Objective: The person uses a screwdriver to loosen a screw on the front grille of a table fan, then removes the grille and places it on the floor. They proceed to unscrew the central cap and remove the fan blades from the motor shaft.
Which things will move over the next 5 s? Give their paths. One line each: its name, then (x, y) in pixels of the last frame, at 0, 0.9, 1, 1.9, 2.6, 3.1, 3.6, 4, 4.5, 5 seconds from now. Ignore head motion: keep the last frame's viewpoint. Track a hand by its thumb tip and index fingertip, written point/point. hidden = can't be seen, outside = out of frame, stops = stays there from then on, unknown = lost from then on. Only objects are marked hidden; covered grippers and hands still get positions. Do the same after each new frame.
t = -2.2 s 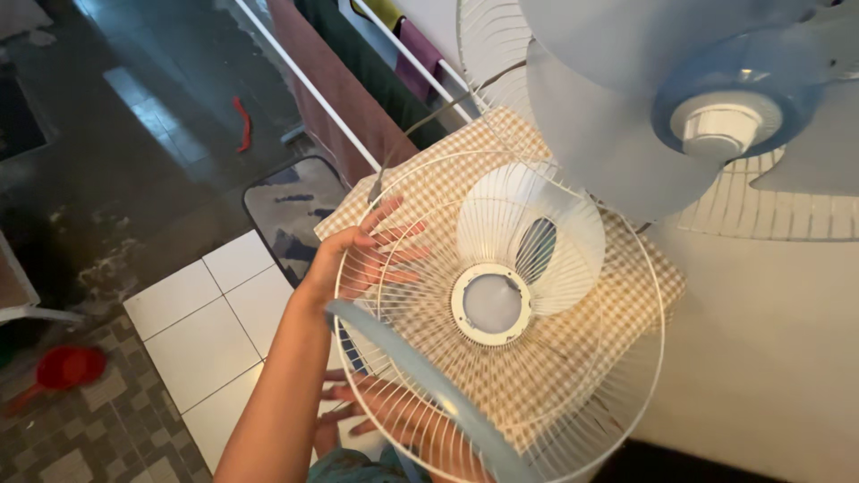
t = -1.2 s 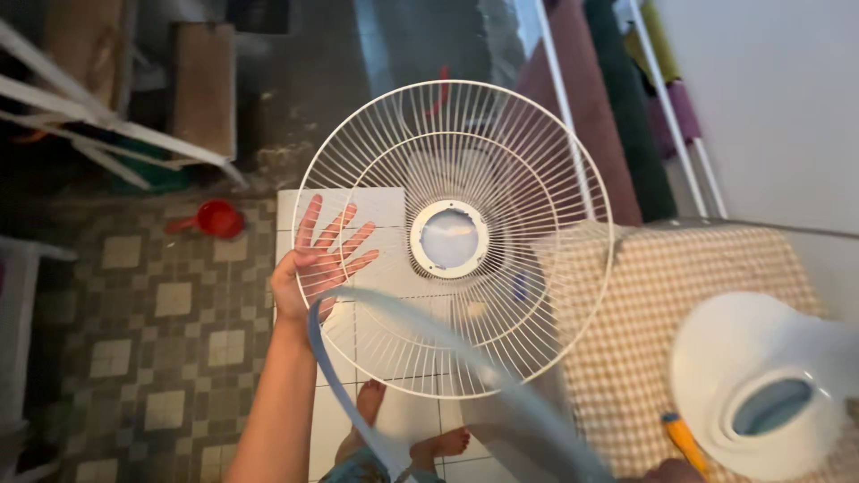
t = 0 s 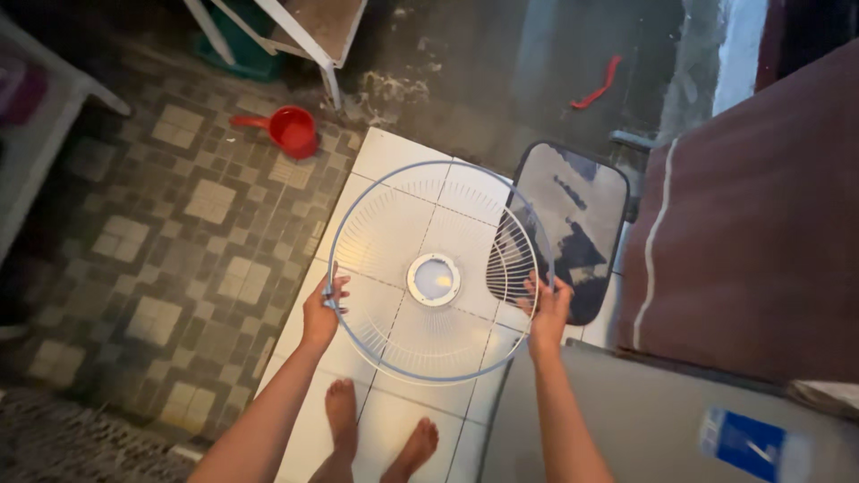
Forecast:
white wire front fan grille: (434, 279) (449, 265) (449, 264) (458, 253) stops
blue-grey grille rim ring: (440, 271) (446, 253) (445, 253) (350, 292) (332, 291) (332, 291) hidden hidden hidden hidden
left hand: (342, 280)/(337, 261) (386, 254)/(390, 249) (383, 253)/(389, 247) (299, 321)/(298, 319) (411, 297)/(421, 288) outside unknown
right hand: (549, 282)/(549, 273) (505, 258)/(509, 253) (505, 259)/(508, 253) (399, 302)/(409, 286) (488, 304)/(484, 289) outside unknown

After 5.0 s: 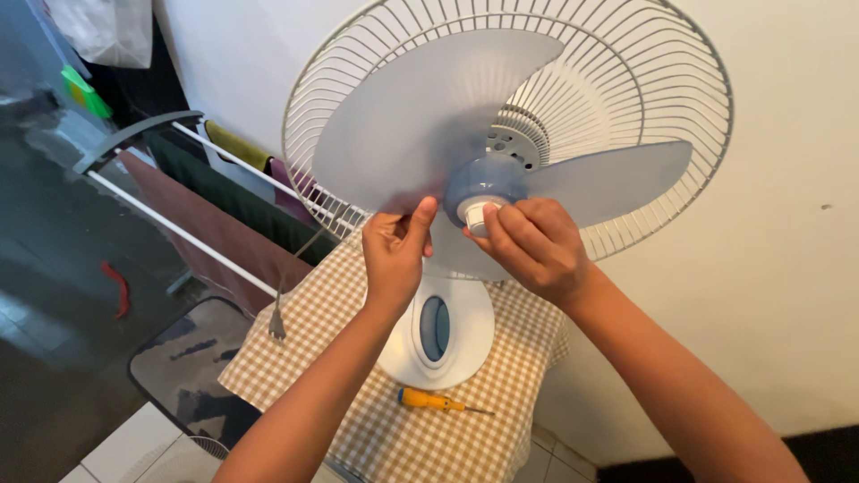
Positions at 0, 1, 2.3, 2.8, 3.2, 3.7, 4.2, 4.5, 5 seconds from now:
left hand: (431, 202)/(441, 210) (425, 198)/(435, 195) (421, 214)/(434, 206) (419, 215)/(434, 208) (416, 213)/(433, 208) (410, 216)/(428, 214) (407, 220)/(425, 222) (405, 219)/(423, 218) (411, 217)/(425, 212)
right hand: (473, 226)/(487, 213) (464, 233)/(462, 223) (473, 240)/(506, 226) (485, 265)/(492, 242) (508, 267)/(517, 234) (469, 256)/(497, 237) (461, 249)/(500, 216) (473, 249)/(499, 223) (460, 244)/(486, 219)

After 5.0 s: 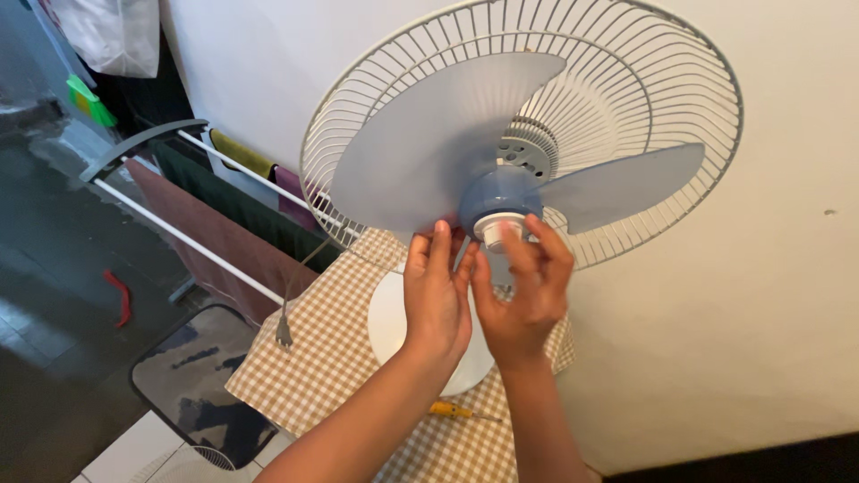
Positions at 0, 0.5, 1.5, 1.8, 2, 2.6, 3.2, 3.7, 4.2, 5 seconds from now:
white central blade cap: (501, 232) (499, 236) (499, 242) (494, 255) (508, 273) (441, 315) outside outside outside outside
translucent blue fan blades: (501, 197) (499, 199) (498, 202) (500, 206) (504, 208) (477, 201) stops
left hand: (437, 227)/(450, 221) (437, 228)/(451, 223) (436, 227)/(447, 224) (438, 232)/(450, 226) (443, 246)/(457, 237) (416, 318)/(429, 308) outside outside outside outside
right hand: (489, 253)/(517, 229) (486, 250)/(515, 218) (477, 248)/(536, 227) (479, 258)/(526, 237) (514, 284)/(540, 259) (470, 316)/(462, 311) outside outside outside outside

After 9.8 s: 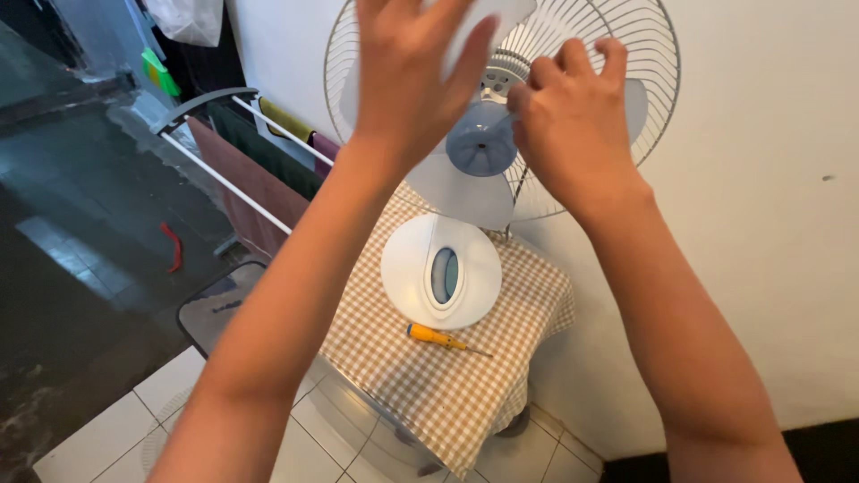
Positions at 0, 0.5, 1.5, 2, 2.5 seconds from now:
translucent blue fan blades: (481, 140) (480, 140) (484, 164) (483, 184) (525, 205)
left hand: (475, 33)/(472, 7) outside (563, 47)/(570, 32) (509, 24)/(520, 12) (471, 83)/(487, 45)
right hand: (522, 113)/(525, 109) (519, 111)/(518, 115) (484, 169)/(487, 162) (488, 188)/(494, 174) (510, 217)/(518, 196)

